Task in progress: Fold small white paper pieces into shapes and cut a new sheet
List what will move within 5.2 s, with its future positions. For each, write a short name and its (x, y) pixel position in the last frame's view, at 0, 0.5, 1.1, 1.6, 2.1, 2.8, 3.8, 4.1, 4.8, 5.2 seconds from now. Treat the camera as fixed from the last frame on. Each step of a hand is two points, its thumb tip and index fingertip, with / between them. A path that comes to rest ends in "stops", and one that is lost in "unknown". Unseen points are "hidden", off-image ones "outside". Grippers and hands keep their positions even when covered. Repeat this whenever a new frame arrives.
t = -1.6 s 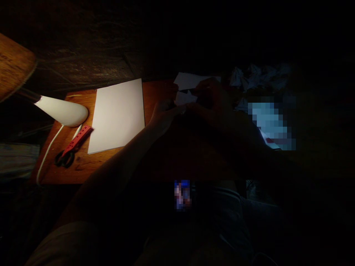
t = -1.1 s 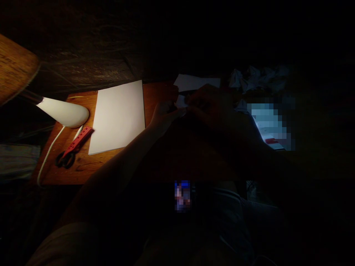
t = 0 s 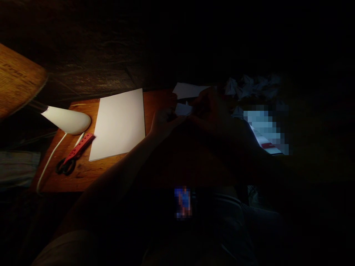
right hand: (183, 118)/(190, 104) (182, 116)/(190, 112) (182, 112)/(194, 115) (190, 104)/(195, 112) (184, 113)/(191, 119) (184, 111)/(191, 113) (183, 115)/(192, 115) (182, 115)/(189, 112) (193, 98)/(188, 112) (183, 114)/(189, 111)

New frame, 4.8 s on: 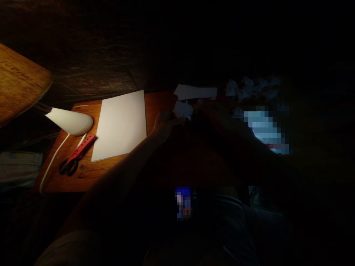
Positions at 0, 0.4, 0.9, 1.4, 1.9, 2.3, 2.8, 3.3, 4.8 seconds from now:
left hand: (186, 119)/(177, 120) (186, 121)/(178, 122) (189, 121)/(184, 118) (190, 122)/(182, 119) (189, 120)/(182, 119) (190, 120)/(182, 119) (187, 115)/(177, 120) (189, 118)/(179, 118) (188, 119)/(181, 118)
right hand: (194, 100)/(189, 114) (184, 115)/(190, 112) (185, 115)/(196, 104) (183, 119)/(193, 107) (185, 113)/(194, 104) (186, 114)/(192, 103) (185, 118)/(190, 108) (181, 118)/(188, 118) (183, 117)/(187, 118)

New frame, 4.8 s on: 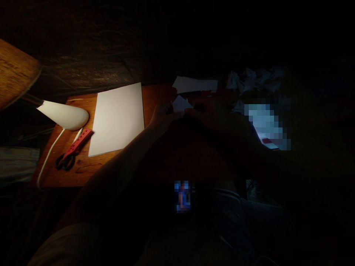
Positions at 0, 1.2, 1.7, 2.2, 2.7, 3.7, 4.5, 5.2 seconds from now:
small folded white paper: (182, 104) (186, 106) (187, 116) (188, 118) (188, 120) hidden hidden (183, 118)
left hand: (187, 113)/(180, 111) (185, 110)/(178, 113) (180, 115)/(179, 107) (180, 125)/(189, 127) (185, 116)/(189, 109) (179, 118)/(176, 117) (179, 116)/(180, 117) (180, 119)/(182, 121)
right hand: (182, 110)/(186, 112) (188, 108)/(191, 111) (192, 112)/(191, 111) (189, 115)/(191, 114) (195, 114)/(190, 112) (188, 119)/(189, 117) stops

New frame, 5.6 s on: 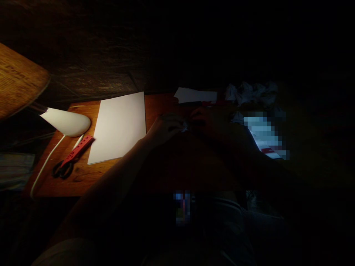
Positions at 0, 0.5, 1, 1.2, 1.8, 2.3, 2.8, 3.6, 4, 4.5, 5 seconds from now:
left hand: (181, 128)/(183, 130) (181, 128)/(184, 131) (180, 129)/(183, 131) (181, 129)/(185, 133) (180, 130)/(185, 133) (177, 131)/(186, 127) (175, 132)/(183, 132) (176, 130)/(182, 126) (174, 129)/(179, 129) (173, 129)/(185, 129) (176, 132)/(183, 133)

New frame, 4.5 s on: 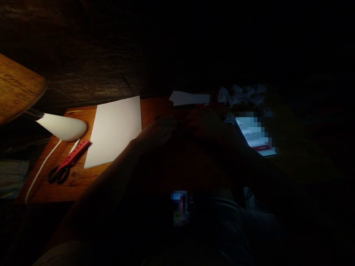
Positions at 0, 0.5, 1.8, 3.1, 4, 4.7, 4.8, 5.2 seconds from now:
small folded white paper: hidden hidden hidden (181, 115) (183, 117) (183, 123) (183, 123) (179, 124)
left hand: (169, 131)/(181, 131) (172, 134)/(179, 135) (172, 134)/(176, 135) (184, 123)/(176, 116) (182, 125)/(171, 127) (184, 127)/(175, 120) (184, 128)/(175, 117) (184, 127)/(174, 122)
right hand: (190, 128)/(182, 131) (189, 127)/(181, 129) (185, 130)/(182, 129) (177, 121)/(183, 119) (178, 121)/(186, 122) (178, 122)/(183, 114) (178, 122)/(183, 114) (182, 123)/(180, 120)

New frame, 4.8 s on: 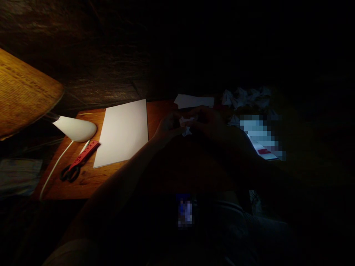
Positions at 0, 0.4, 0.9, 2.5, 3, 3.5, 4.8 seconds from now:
small folded white paper: (187, 125) (183, 126) (180, 122) (182, 121) (179, 120) (180, 122) hidden
left hand: (189, 130)/(180, 119) (189, 129)/(179, 124) (187, 124)/(178, 124) (182, 123)/(175, 119) (185, 124)/(177, 122) (186, 125)/(180, 123) (178, 129)/(179, 127)
right hand: (183, 124)/(188, 117) (186, 125)/(185, 122) (186, 125)/(186, 123) (207, 135)/(212, 120) (191, 123)/(186, 119) (189, 123)/(187, 124) (189, 126)/(182, 124)

